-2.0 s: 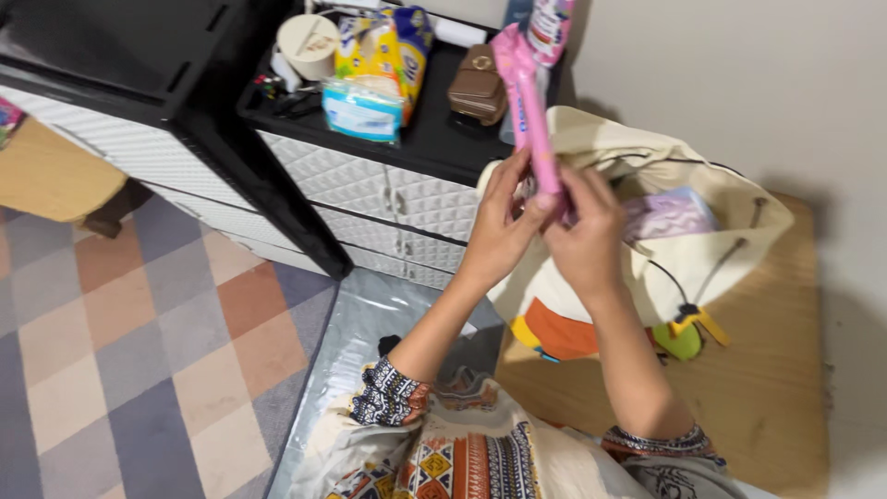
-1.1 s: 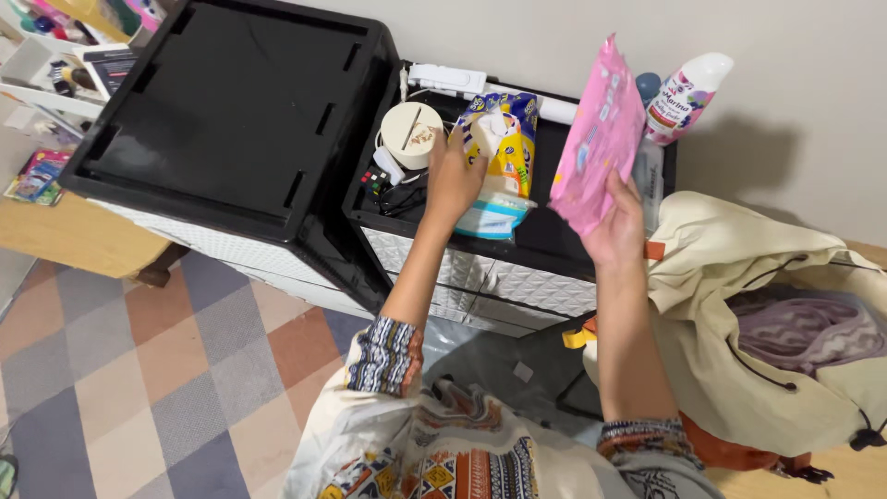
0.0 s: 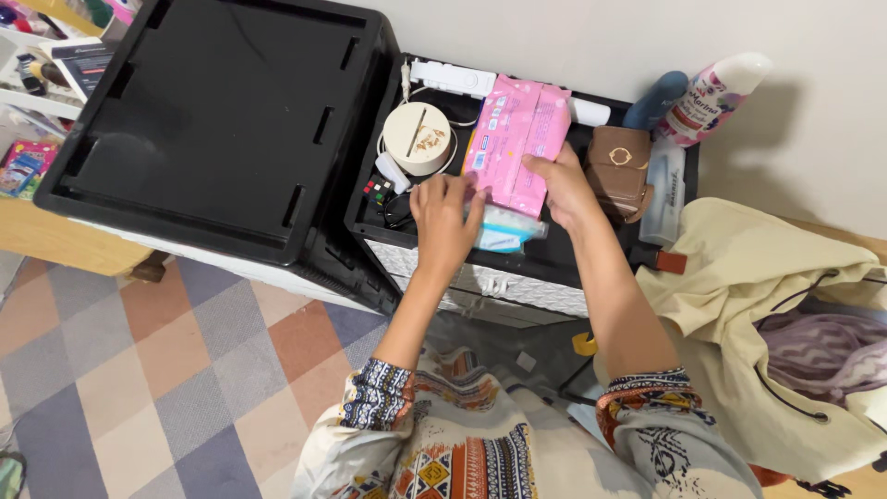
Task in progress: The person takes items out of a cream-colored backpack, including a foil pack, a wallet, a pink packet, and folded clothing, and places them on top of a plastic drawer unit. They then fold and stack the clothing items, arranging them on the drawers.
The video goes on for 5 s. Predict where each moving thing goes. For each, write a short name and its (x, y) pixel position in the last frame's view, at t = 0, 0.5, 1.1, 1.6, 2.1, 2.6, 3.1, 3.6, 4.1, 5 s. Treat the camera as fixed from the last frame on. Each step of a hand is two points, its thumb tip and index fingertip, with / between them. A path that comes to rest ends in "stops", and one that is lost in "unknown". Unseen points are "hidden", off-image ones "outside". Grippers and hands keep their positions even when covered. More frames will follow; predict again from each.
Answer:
light blue booklet: outside outside outside outside outside outside outside outside outside (704, 264)
cream backpack with orange pocket: (776, 347) (776, 347) (776, 347) (776, 347) (794, 337) (803, 346) (800, 351) (826, 355) stops
left hand: (483, 195)/(473, 180) (488, 194)/(485, 187) (530, 224)/(538, 201) (757, 354)/(767, 319) (803, 398)/(786, 379) (790, 406)/(774, 395) (783, 387)/(791, 349) (886, 328)/outside outside (638, 284)/(619, 239)
right hand: (526, 157)/(530, 138) (511, 170)/(545, 128) (577, 243)/(582, 211) (820, 317)/(822, 287) (840, 349)/(819, 291) (792, 365)/(787, 276) (884, 305)/outside outside outside (698, 321)/(754, 253)

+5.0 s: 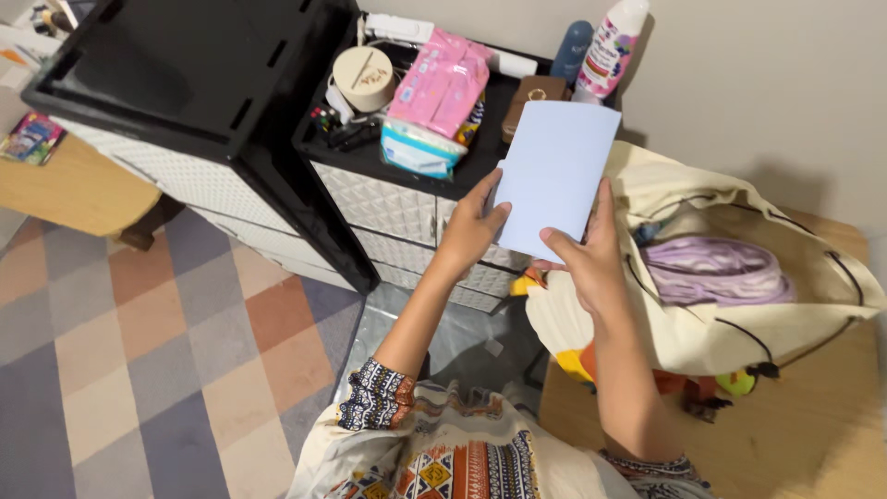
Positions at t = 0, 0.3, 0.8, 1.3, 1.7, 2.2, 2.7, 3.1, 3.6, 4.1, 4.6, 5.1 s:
light blue booklet: (554, 177) (529, 122) (513, 113) (510, 113) (485, 101) stops
purple and white zigzag towel: (717, 272) (717, 272) (717, 272) (717, 272) (717, 272) (704, 262) (701, 271) (712, 269) (719, 234) (762, 224) (723, 235) (613, 249)
cream backpack with orange pocket: (700, 284) (700, 284) (700, 284) (700, 284) (700, 284) (672, 286) (660, 279) (639, 270) (619, 271) (613, 273) (651, 223) (651, 223)
left hand: (512, 205)/(501, 168) (469, 174)/(474, 148) (439, 177)/(447, 130) (443, 166)/(445, 124) (503, 174)/(510, 138) (674, 296)/(674, 284) (678, 334)/(670, 322) (662, 319)/(683, 255) (665, 303)/(628, 218) (644, 300)/(629, 263) (669, 287)/(659, 234) (557, 242)/(596, 234)
right hand: (552, 232)/(606, 179) (530, 171)/(571, 130) (499, 151)/(542, 115) (504, 160)/(543, 124) (564, 182)/(580, 149) (738, 303)/(752, 226) (753, 323)/(779, 232) (740, 308)/(747, 264) (768, 250)/(803, 220) (857, 244)/outside (726, 300)/(814, 258) (605, 366)/(614, 310)

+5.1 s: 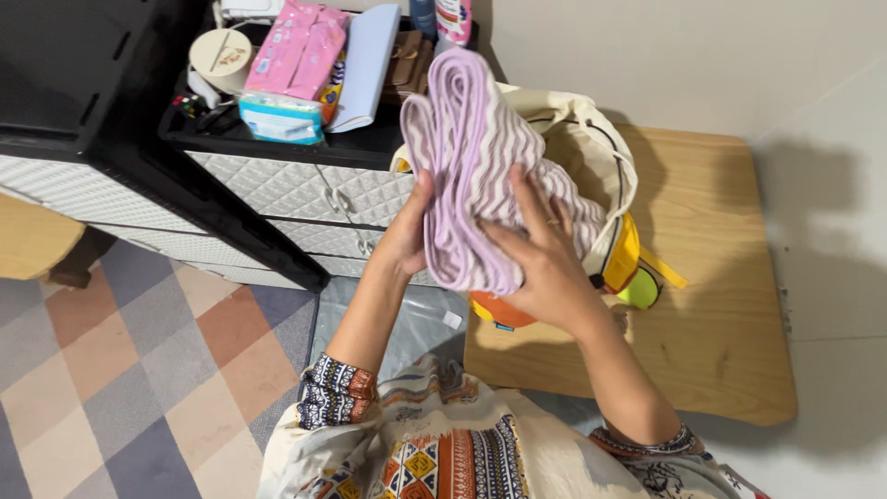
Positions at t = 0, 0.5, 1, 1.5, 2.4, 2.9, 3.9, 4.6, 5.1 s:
purple and white zigzag towel: (485, 173) (450, 187) (393, 185) (283, 153) (78, 81) (49, 70) (74, 53) (97, 50) (50, 35)
left hand: (421, 168)/(473, 164) (347, 209)/(356, 164) (252, 189)/(291, 167) (133, 182)/(186, 154) outside outside outside outside outside
right hand: (482, 280)/(477, 222) (416, 252)/(411, 209) (353, 312)/(362, 184) (253, 224)/(252, 174) (17, 32)/outside (61, 77)/(20, 22) (8, 43)/(57, 22) outside/(51, 11) (21, 68)/(26, 15)

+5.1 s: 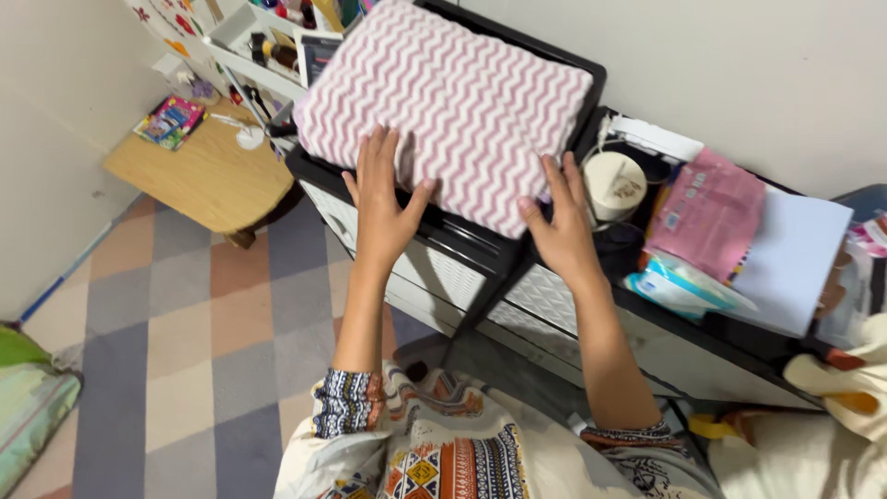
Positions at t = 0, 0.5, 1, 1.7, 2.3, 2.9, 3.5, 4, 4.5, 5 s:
purple and white zigzag towel: (443, 111) (484, 157) stops
cream backpack with orange pocket: (811, 450) (811, 450) (811, 450) (811, 450) outside outside outside outside stops
left hand: (432, 180)/(397, 131) (597, 328)/(589, 288) (766, 427)/(778, 390) outside outside outside outside outside outside outside
right hand: (521, 200)/(547, 155) (661, 330)/(678, 284) (834, 454)/(863, 412) outside outside outside outside outside outside outside

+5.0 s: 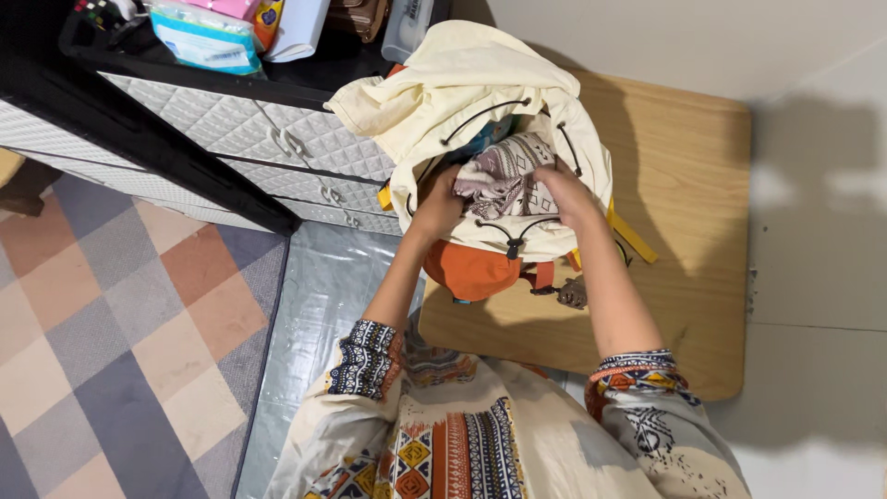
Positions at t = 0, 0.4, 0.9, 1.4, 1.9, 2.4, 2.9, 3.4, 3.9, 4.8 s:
cream and mauve patterned cloth: (506, 176) (497, 178) (501, 200) (426, 173) (304, 215) (176, 175) outside outside outside outside
left hand: (460, 200)/(472, 170) (466, 192)/(455, 151) (484, 244)/(478, 133) (373, 203)/(368, 165) (177, 264)/(183, 217) outside outside outside outside outside
right hand: (533, 177)/(534, 164) (526, 206)/(532, 176) (529, 215)/(518, 190) (481, 206)/(542, 117) (328, 239)/(301, 204) (157, 181)/(117, 137) outside outside outside outside

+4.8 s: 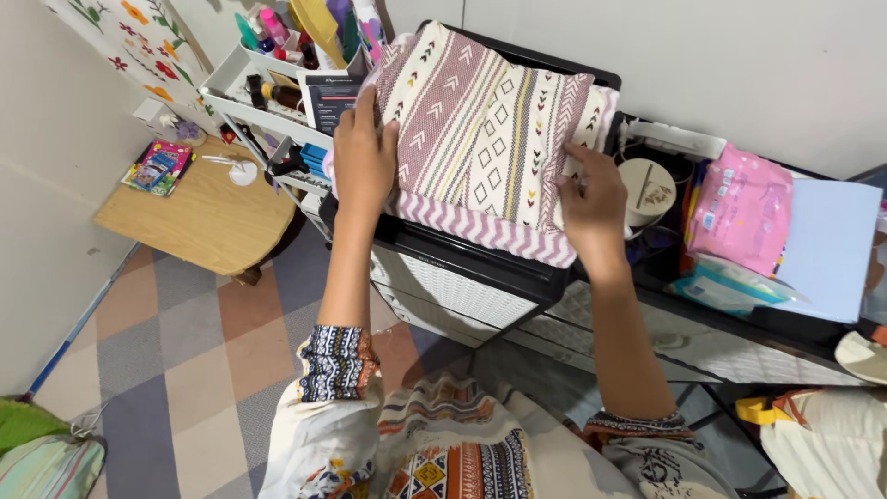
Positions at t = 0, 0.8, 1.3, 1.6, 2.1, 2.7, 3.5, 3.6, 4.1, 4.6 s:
cream and mauve patterned cloth: (485, 132) (449, 101) (449, 101) (449, 101) hidden hidden hidden hidden hidden hidden
left hand: (395, 129)/(368, 89) (603, 310)/(590, 275) (830, 411)/(834, 380) outside outside outside outside outside outside outside
right hand: (563, 179)/(570, 148) (683, 312)/(679, 282) outside outside outside outside outside outside outside outside

